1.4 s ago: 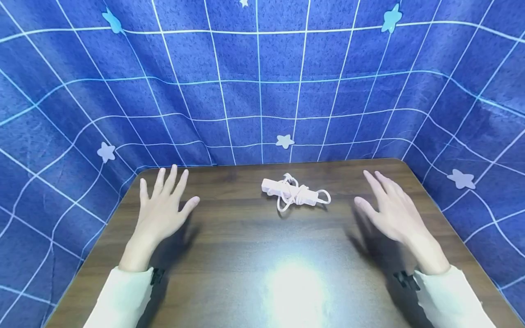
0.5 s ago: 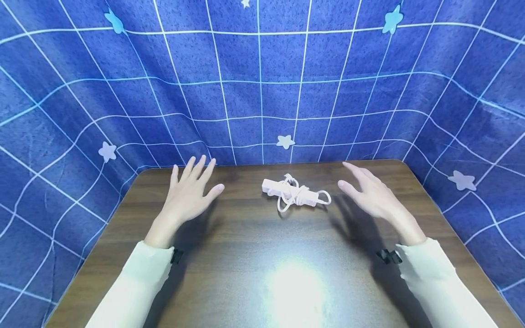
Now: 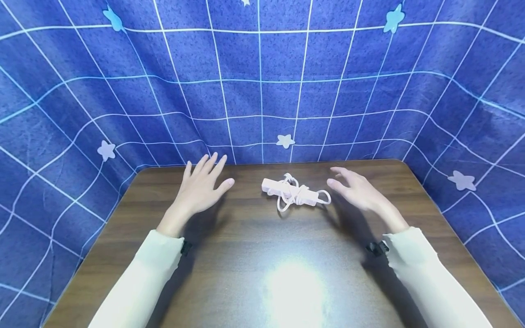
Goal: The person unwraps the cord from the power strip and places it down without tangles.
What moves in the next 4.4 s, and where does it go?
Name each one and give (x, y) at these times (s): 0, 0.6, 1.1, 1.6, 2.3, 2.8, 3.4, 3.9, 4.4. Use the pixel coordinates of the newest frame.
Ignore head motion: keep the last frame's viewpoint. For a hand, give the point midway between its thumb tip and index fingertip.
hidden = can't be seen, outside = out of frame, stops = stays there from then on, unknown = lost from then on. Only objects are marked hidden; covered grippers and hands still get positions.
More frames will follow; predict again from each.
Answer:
right hand: (324, 174) (312, 182) (309, 190) (308, 195) (306, 202) (306, 204) stops

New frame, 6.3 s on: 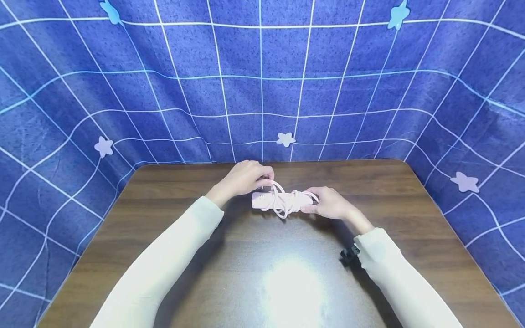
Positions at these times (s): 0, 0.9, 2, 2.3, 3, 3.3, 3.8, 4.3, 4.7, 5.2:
white power strip with cord: (284, 201) (281, 193) (281, 183) (283, 182) (289, 171) (291, 168) stops
left hand: (266, 183) (265, 168) (257, 159) (258, 161) (259, 178) (260, 190) (259, 202) (261, 205) (258, 207) (254, 200)
right hand: (295, 203) (297, 191) (298, 180) (301, 180) (306, 173) (307, 171) (311, 169) stops

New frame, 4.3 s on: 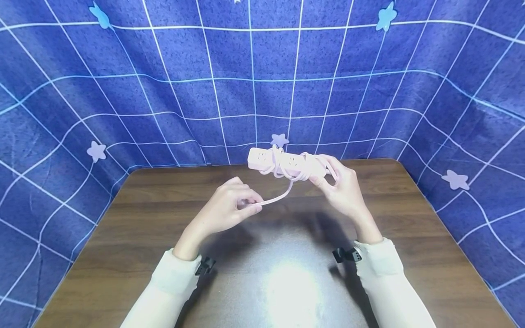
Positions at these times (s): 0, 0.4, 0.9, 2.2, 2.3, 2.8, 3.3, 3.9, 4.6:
white power strip with cord: (287, 163) (286, 164) (285, 165) (283, 170) (283, 170) (283, 173) (283, 174) (284, 173) (286, 169)
left hand: (256, 206) (253, 208) (249, 201) (240, 188) (239, 187) (235, 176) (232, 161) stops

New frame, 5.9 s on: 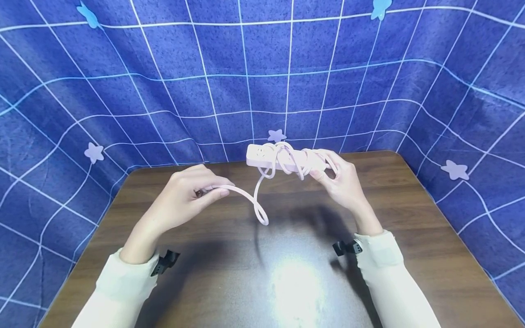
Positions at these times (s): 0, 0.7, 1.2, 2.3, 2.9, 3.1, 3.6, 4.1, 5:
left hand: (223, 190) (225, 218) (222, 223) (219, 209) (216, 199) (215, 199) (217, 206) (216, 214) (236, 162)

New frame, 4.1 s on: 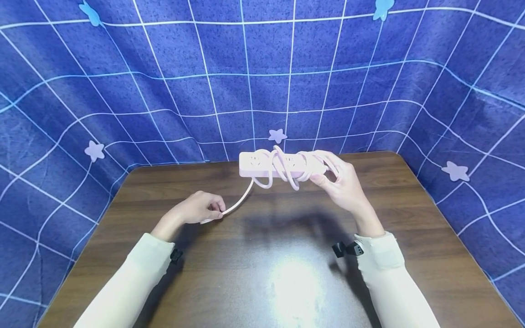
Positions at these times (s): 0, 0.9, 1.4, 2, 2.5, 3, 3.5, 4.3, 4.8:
left hand: (217, 213) (236, 161) (246, 165) (236, 159) (229, 151) (225, 142) (220, 139) (213, 143) (210, 147)

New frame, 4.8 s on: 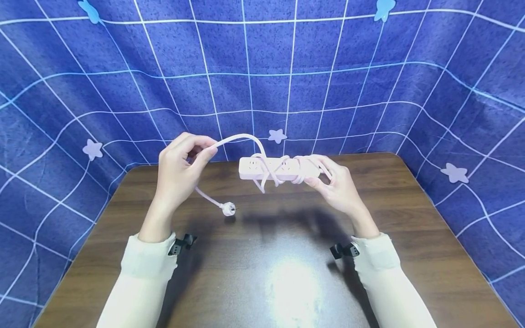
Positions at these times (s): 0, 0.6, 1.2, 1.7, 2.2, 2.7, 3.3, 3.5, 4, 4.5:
left hand: (210, 147) (208, 157) (204, 169) (207, 181) (213, 197) (214, 208) (214, 213) (213, 211) (210, 197) (202, 182)

